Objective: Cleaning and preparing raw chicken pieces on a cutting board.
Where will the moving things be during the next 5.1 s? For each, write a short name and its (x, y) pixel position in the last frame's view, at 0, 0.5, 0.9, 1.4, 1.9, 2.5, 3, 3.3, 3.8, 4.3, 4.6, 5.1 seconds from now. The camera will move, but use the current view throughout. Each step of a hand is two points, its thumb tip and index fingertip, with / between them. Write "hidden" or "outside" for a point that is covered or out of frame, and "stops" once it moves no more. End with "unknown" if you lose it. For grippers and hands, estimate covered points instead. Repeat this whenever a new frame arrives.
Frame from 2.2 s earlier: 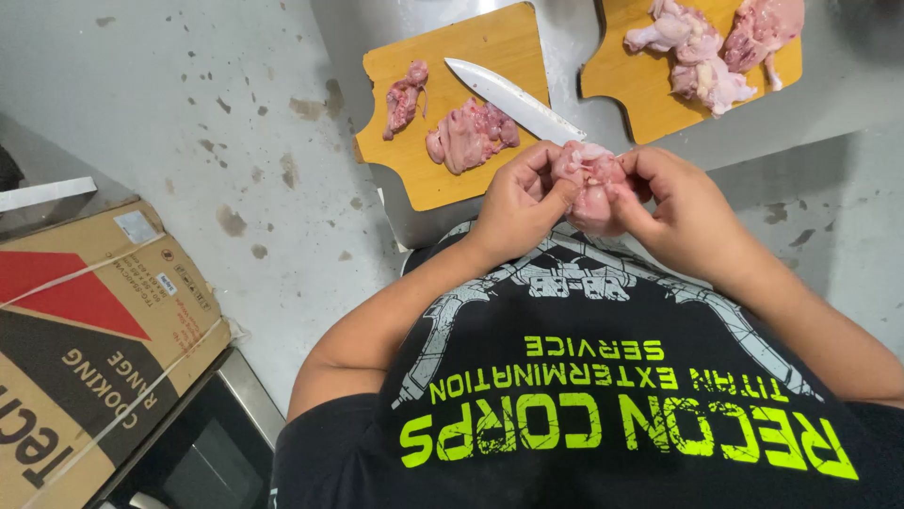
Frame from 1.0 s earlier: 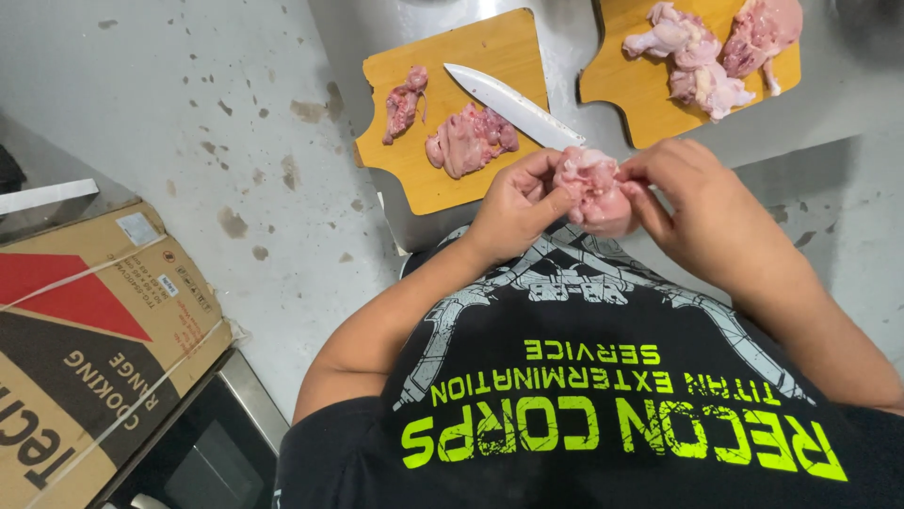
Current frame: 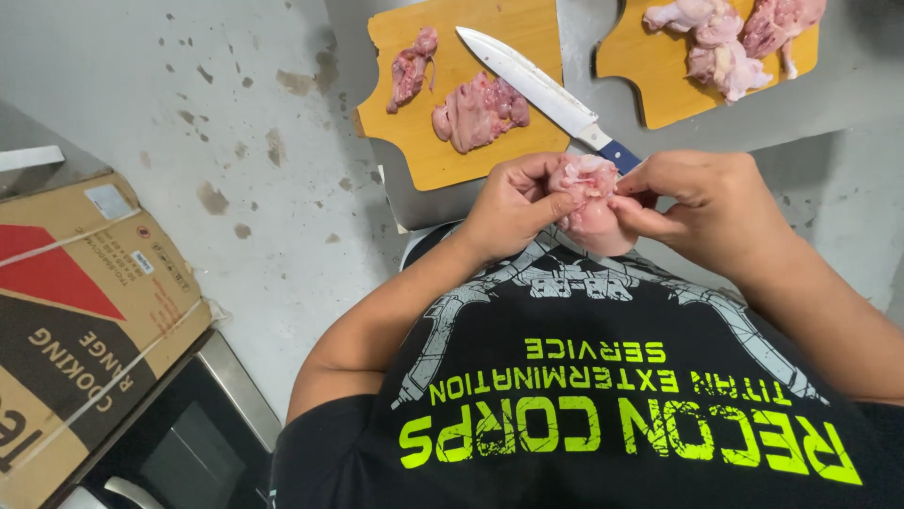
raw chicken leg piece: (592, 201) (594, 208) (591, 200) (591, 192) (600, 177) (608, 162) (593, 158) (597, 161) (604, 182) (608, 206) (611, 214) (606, 150)
left hand: (578, 198)/(582, 187) (583, 210)/(580, 205) (580, 204)/(574, 197) (586, 194)/(589, 185) (611, 230)/(600, 156) (597, 200)/(588, 172) (593, 190)/(584, 174) (594, 195)/(575, 187) (600, 202)/(596, 186) (608, 221)/(613, 203) (605, 222)/(613, 207) (573, 173)/(596, 160)
right hand: (616, 204)/(625, 189) (616, 216)/(627, 197) (607, 209)/(618, 192) (611, 209)/(621, 195) (630, 206)/(635, 203) (626, 194)/(627, 186) (614, 182)/(621, 161) (611, 180)/(621, 160) (623, 184)/(635, 167) (644, 194)/(638, 195) (648, 190)/(636, 199) (644, 147)/(662, 126)

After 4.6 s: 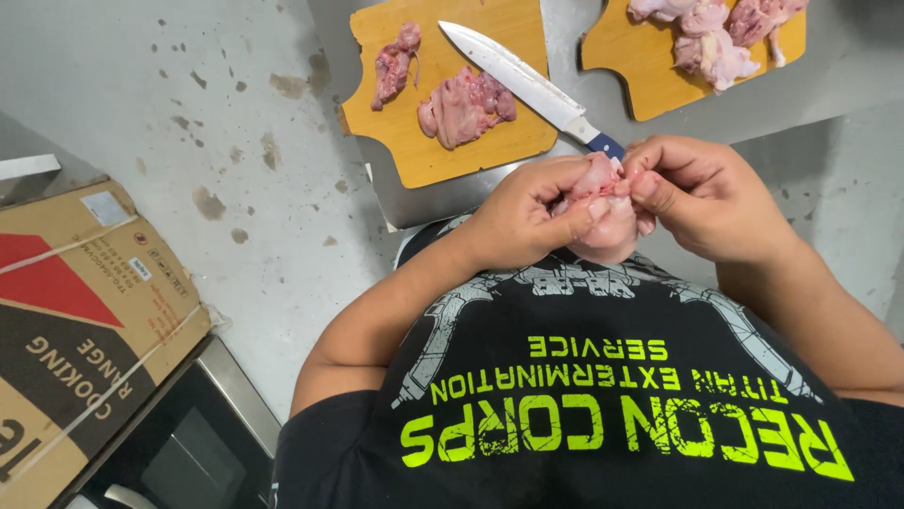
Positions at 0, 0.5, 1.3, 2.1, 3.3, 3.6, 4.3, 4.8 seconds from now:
raw chicken leg piece: (603, 206) (597, 141) (549, 117) (547, 97) (528, 99) (531, 121) (555, 129) (576, 150)
left hand: (597, 215)/(606, 200) (564, 165)/(588, 152) (547, 138)/(550, 110) (553, 133)/(541, 94) (526, 102)/(517, 102) (528, 112)/(493, 64) (551, 126)/(549, 98) (567, 158)/(581, 134)
right hand: (641, 181)/(629, 191) (636, 137)/(654, 116) (549, 132)/(556, 92) (565, 110)/(572, 92) (552, 110)/(545, 104) (570, 119)/(561, 128) (596, 128)/(598, 111) (559, 179)/(618, 145)

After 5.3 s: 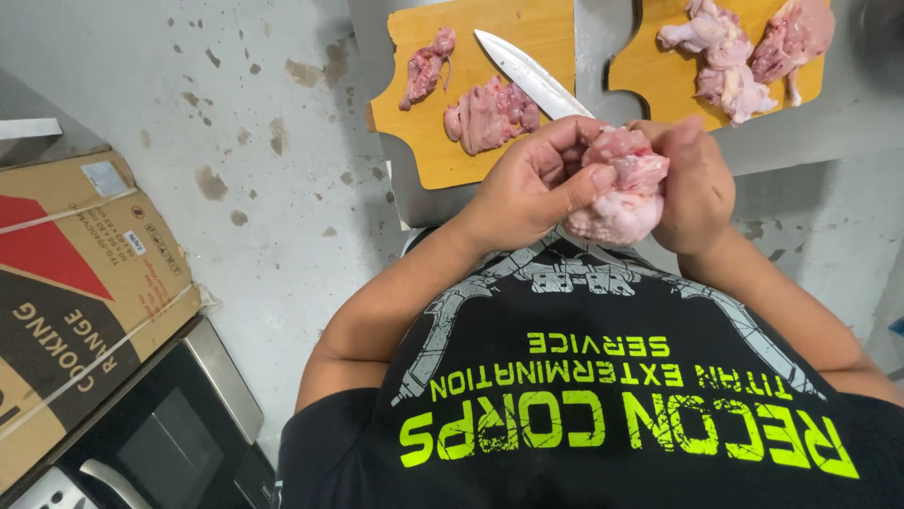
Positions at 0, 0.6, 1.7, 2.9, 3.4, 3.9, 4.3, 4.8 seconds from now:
raw chicken leg piece: (619, 184) (589, 140) (598, 145) (577, 140) (584, 143) (578, 150) (584, 188) (588, 183)
left hand: (604, 178)/(619, 146) (569, 149)/(568, 112) (579, 146)/(585, 116) (583, 162)/(578, 119) (579, 167)/(581, 126) (577, 183)/(575, 131) (585, 183)/(595, 179) (581, 178)/(581, 173)
right hand: (691, 123)/(615, 158) (635, 115)/(647, 146) (640, 109)/(642, 155) (597, 123)/(616, 149) (604, 124)/(613, 156) (605, 127)/(612, 150) (587, 179)/(633, 174) (619, 156)/(657, 164)

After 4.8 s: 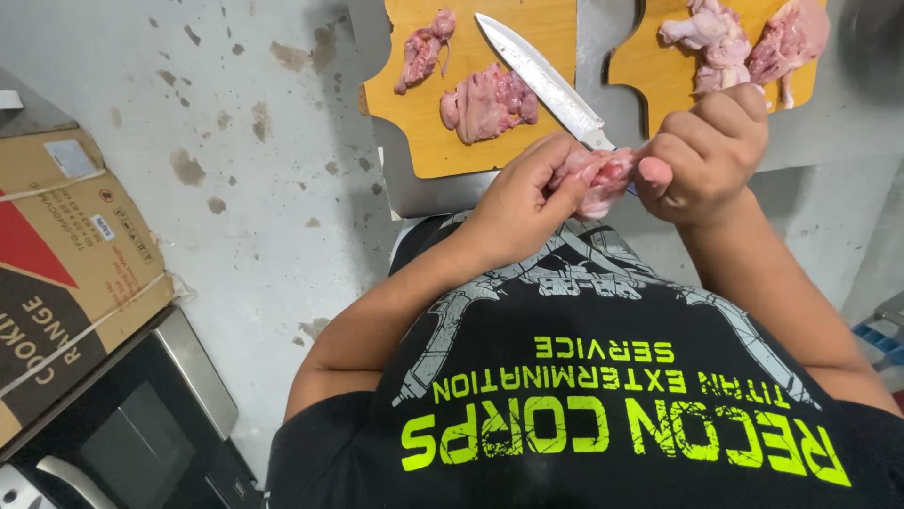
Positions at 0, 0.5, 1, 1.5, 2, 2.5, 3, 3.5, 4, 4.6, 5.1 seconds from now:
raw chicken leg piece: (597, 180) (606, 165) (583, 145) (578, 133) (580, 141) (584, 165) (585, 179) (586, 184) (581, 175) (576, 161) (572, 158)
left hand: (591, 174)/(591, 169) (592, 167)/(583, 169) (600, 158)/(573, 160) (590, 155)/(578, 128) (572, 163)/(567, 136) (579, 183)/(581, 153) (577, 189)/(581, 166) (572, 191)/(578, 171) (564, 180)/(557, 173) (551, 177)/(547, 149) (560, 179)/(545, 155)
right hand: (631, 152)/(666, 162) (669, 107)/(653, 146) (620, 111)/(641, 144) (617, 105)/(639, 137) (620, 102)/(622, 142) (633, 115)/(606, 160) (627, 126)/(595, 172) (629, 125)/(586, 152) (642, 154)/(629, 167) (612, 163)/(630, 153) (606, 200)/(625, 152)

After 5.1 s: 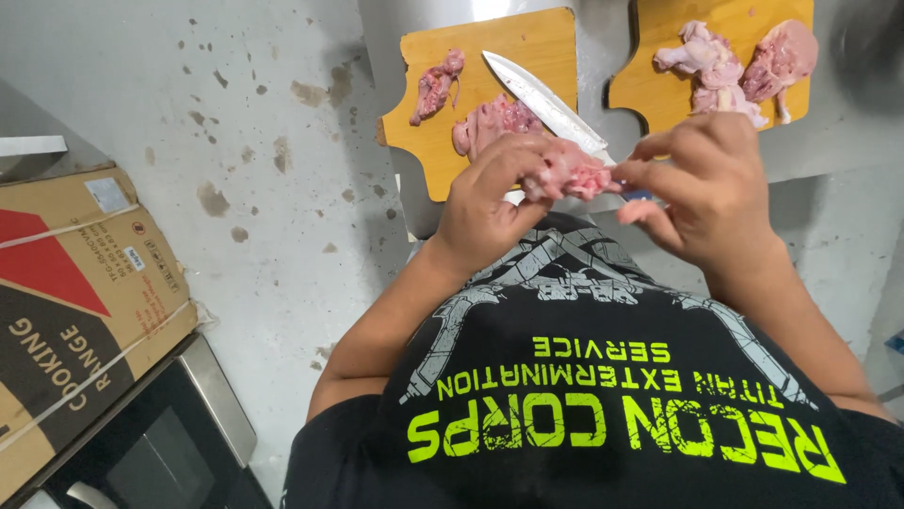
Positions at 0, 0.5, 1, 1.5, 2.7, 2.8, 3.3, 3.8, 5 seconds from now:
raw chicken leg piece: (569, 173) (561, 174) (556, 162) (572, 173) (594, 228) (595, 228) (583, 200) (557, 185) (563, 131)
left hand: (558, 193)/(543, 171) (574, 190)/(555, 157) (566, 179)/(561, 155) (578, 186)/(575, 162) (579, 226)/(591, 204) (583, 228)/(593, 204) (578, 204)/(582, 174) (559, 201)/(543, 190) (547, 130)/(547, 109)
right hand: (604, 212)/(620, 166) (588, 180)/(601, 159) (577, 192)/(585, 164) (577, 180)/(602, 169) (613, 237)/(627, 204) (618, 236)/(625, 185) (632, 199)/(620, 173) (581, 188)/(581, 176) (588, 145)/(581, 122)

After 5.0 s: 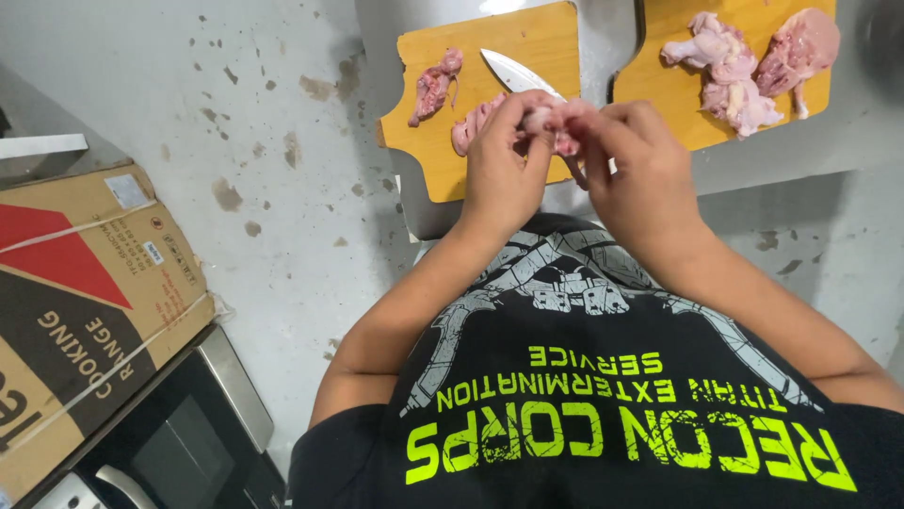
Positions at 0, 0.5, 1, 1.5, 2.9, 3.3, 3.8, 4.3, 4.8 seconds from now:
raw chicken leg piece: (562, 126) (558, 120) (570, 130) (567, 141) (556, 129) (563, 143) (552, 142) (557, 141) (551, 129)
left hand: (546, 124)/(545, 103) (569, 128)/(555, 104) (562, 132)/(565, 107) (568, 138)/(572, 112) (563, 136)/(555, 112) (563, 142)/(566, 118) (554, 137)/(555, 117) (554, 136)/(553, 116) (553, 131)/(543, 101)
right hand: (588, 139)/(581, 115) (574, 130)/(577, 111) (598, 116)/(582, 122) (575, 158)/(588, 114) (564, 166)/(553, 153) (572, 180)/(566, 160) (563, 156)/(557, 154) (550, 166)/(532, 136) (546, 158)/(566, 128)

